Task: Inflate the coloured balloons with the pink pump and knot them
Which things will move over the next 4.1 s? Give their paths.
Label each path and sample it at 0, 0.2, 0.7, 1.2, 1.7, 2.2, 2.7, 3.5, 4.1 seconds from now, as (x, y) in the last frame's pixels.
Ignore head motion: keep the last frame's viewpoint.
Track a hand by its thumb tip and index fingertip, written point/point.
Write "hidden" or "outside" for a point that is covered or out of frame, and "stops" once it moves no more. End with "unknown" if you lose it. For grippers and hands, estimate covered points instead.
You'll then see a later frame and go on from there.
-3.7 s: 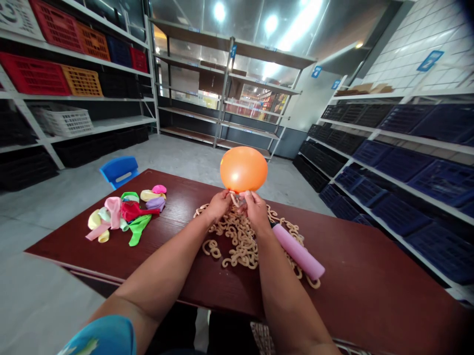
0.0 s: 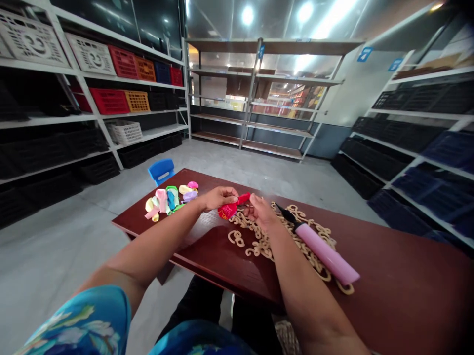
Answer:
red Hello Kitty balloon: (232, 207) (244, 204) (261, 198) (234, 189) (217, 190) (219, 189) (216, 187) (208, 195) (196, 170)
pink hand pump: (322, 249) (322, 249) (322, 249) (322, 249) (312, 244) (279, 232) (269, 227) (251, 209) (272, 206)
left hand: (239, 200)/(237, 201) (241, 199)/(239, 198) (254, 189)/(265, 225) (242, 188)/(248, 188) (229, 183)/(228, 181) (232, 187)/(230, 182) (233, 183)/(231, 180) (215, 178)/(221, 191) (211, 164)/(215, 173)
right hand: (250, 196)/(244, 199) (257, 192)/(256, 196) (265, 191)/(265, 192) (246, 206)/(242, 203) (301, 222)/(310, 221) (281, 243)/(287, 228) (273, 235)/(278, 224) (256, 219)/(262, 202) (281, 217)/(286, 209)

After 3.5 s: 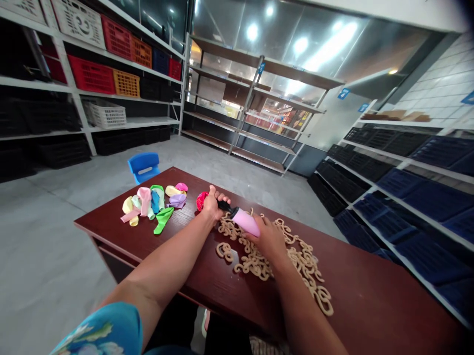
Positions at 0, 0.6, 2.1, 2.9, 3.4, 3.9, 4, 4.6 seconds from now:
red Hello Kitty balloon: (201, 201) (191, 172) (188, 168) (195, 174) (196, 173) (181, 170) (187, 180) (191, 171)
pink hand pump: (245, 221) (268, 220) (268, 216) (263, 216) (261, 217) (276, 218) (278, 220) (269, 217)
left hand: (210, 183)/(214, 198) (208, 168)/(211, 178) (214, 165)/(215, 181) (221, 171)/(220, 186) (220, 173)/(221, 188) (208, 167)/(212, 182) (210, 169)/(212, 184) (220, 171)/(222, 187)
right hand: (248, 231)/(255, 214) (271, 230)/(277, 223) (271, 225)/(275, 217) (265, 226)/(270, 218) (265, 226)/(270, 220) (279, 227)/(281, 218) (281, 227)/(283, 219) (273, 227)/(276, 217)

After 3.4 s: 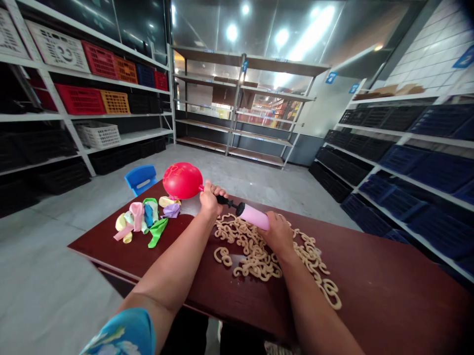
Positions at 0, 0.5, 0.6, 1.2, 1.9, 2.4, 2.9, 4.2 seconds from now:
red Hello Kitty balloon: (183, 181) (167, 181) (174, 190) (177, 180) (188, 187) (175, 188) (178, 180) (177, 180)
pink hand pump: (253, 217) (268, 216) (270, 218) (261, 215) (254, 215) (267, 220) (260, 216) (260, 218)
left hand: (208, 178)/(211, 193) (194, 174)/(201, 189) (196, 175)/(202, 190) (207, 176)/(211, 191) (213, 180)/(219, 195) (203, 180)/(208, 192) (209, 178)/(214, 192) (209, 179)/(214, 193)
right hand: (262, 225)/(266, 218) (277, 224)/(278, 214) (279, 224)/(280, 215) (271, 225)/(272, 214) (263, 224)/(266, 216) (281, 225)/(280, 218) (271, 224)/(272, 217) (272, 224)/(273, 217)

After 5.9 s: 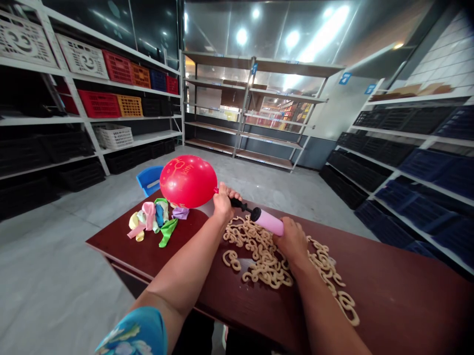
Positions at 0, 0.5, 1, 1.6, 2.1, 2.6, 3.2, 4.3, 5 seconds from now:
red Hello Kitty balloon: (188, 181) (184, 169) (200, 163) (186, 189) (238, 185) (284, 195) (293, 183) (226, 177) (244, 201)
pink hand pump: (269, 222) (278, 220) (270, 221) (318, 260) (335, 279) (345, 288) stops
beige knotting hook: hidden hidden hidden hidden hidden hidden hidden (255, 217) (266, 219)
left hand: (223, 179)/(226, 195) (221, 169)/(226, 184) (237, 176)/(238, 192) (220, 188)/(226, 200) (257, 217)/(246, 228) (262, 240)/(255, 252) (257, 221)/(255, 232) (240, 206)/(242, 212) (263, 223)/(264, 225)
right hand: (278, 231)/(280, 223) (285, 229)/(286, 221) (274, 230)/(278, 221) (267, 234)/(266, 220) (276, 230)/(279, 224) (259, 233)/(253, 221) (256, 213)/(247, 212) (257, 214)/(258, 217) (264, 232)/(263, 229)

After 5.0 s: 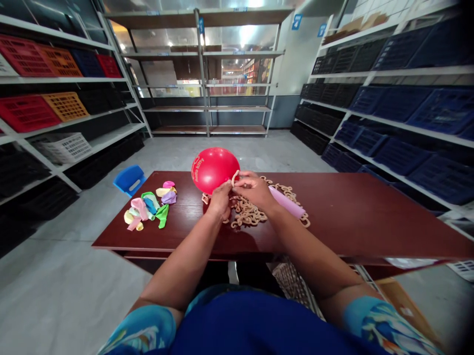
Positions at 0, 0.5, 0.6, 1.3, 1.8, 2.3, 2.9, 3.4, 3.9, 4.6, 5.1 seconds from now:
red Hello Kitty balloon: (216, 171) (232, 162) (240, 164) (255, 165) (235, 167) (214, 147) (231, 167) (230, 167) (228, 168) (232, 171) (236, 170)
beige knotting hook: (236, 178) (244, 188) (242, 190) (229, 182) (232, 184) (229, 184) (231, 188) (235, 192) (237, 189) (237, 193) (238, 196)
left hand: (234, 182)/(236, 184) (237, 185)/(241, 191) (236, 185)/(240, 192) (241, 189)/(238, 194) (235, 182)/(231, 186) (235, 184)/(231, 186) (229, 187)/(233, 195) (233, 191)/(236, 196) (236, 187)/(238, 197) (236, 189)/(237, 199) (236, 192)/(237, 201)
right hand: (235, 188)/(235, 187) (240, 193)/(243, 179) (239, 194)/(240, 189) (219, 164)/(220, 161) (243, 188)/(239, 193) unknown

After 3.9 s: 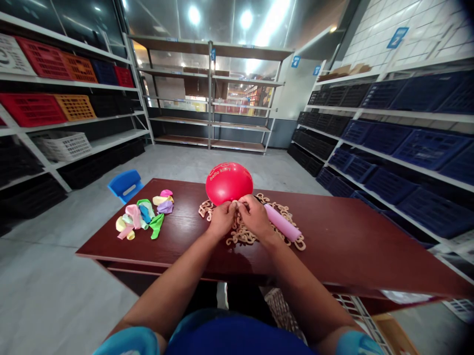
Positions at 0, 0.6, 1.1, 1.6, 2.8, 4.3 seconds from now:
left hand: (235, 203)/(236, 213) (235, 204)/(235, 215) (234, 208)/(235, 217) (237, 205)/(236, 215) (244, 208)/(241, 211) (177, 200)/(167, 199)
right hand: (240, 204)/(239, 205) (242, 206)/(237, 206) (240, 208)/(237, 208) (246, 206)/(246, 204) (245, 200)/(245, 206) (281, 225)/(286, 223)

